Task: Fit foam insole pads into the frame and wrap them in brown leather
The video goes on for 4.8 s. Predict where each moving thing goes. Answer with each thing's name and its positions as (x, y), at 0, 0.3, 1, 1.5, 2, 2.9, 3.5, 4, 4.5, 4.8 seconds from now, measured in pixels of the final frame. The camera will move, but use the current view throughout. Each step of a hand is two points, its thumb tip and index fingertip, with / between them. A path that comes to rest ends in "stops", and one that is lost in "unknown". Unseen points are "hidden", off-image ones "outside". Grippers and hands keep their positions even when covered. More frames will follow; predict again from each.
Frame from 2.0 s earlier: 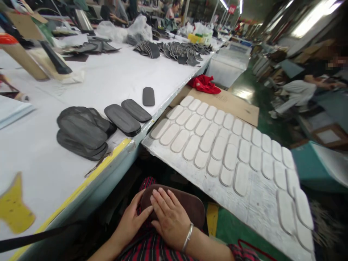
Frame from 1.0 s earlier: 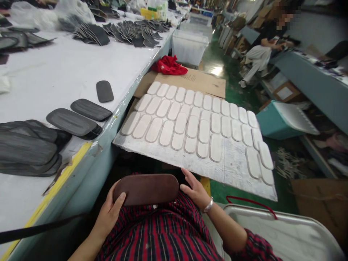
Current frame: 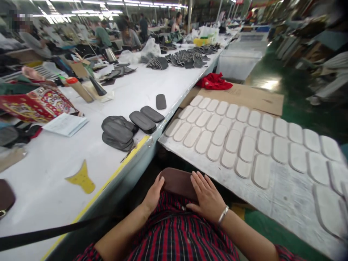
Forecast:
left hand: (162, 177)/(166, 170) (164, 181)/(164, 171) (166, 195)/(165, 173) (167, 192)/(163, 173) (164, 183)/(164, 172) (160, 184)/(161, 175) (161, 185)/(163, 182) (162, 183)/(162, 184) stops
right hand: (189, 205)/(191, 177) (171, 210)/(170, 177) (188, 182)/(184, 171) (174, 193)/(176, 170) (166, 201)/(163, 176) (166, 182)/(166, 185) (167, 180)/(168, 185) (169, 180)/(170, 183) stops

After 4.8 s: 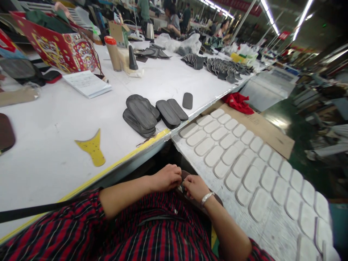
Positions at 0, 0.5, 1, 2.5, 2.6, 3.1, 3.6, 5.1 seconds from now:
left hand: (180, 184)/(178, 185) (180, 185)/(182, 182) (178, 190)/(185, 191) (177, 181)/(179, 182) (179, 182)/(180, 182) (183, 184)/(183, 185) (184, 184)/(182, 187) (178, 185)/(179, 188)

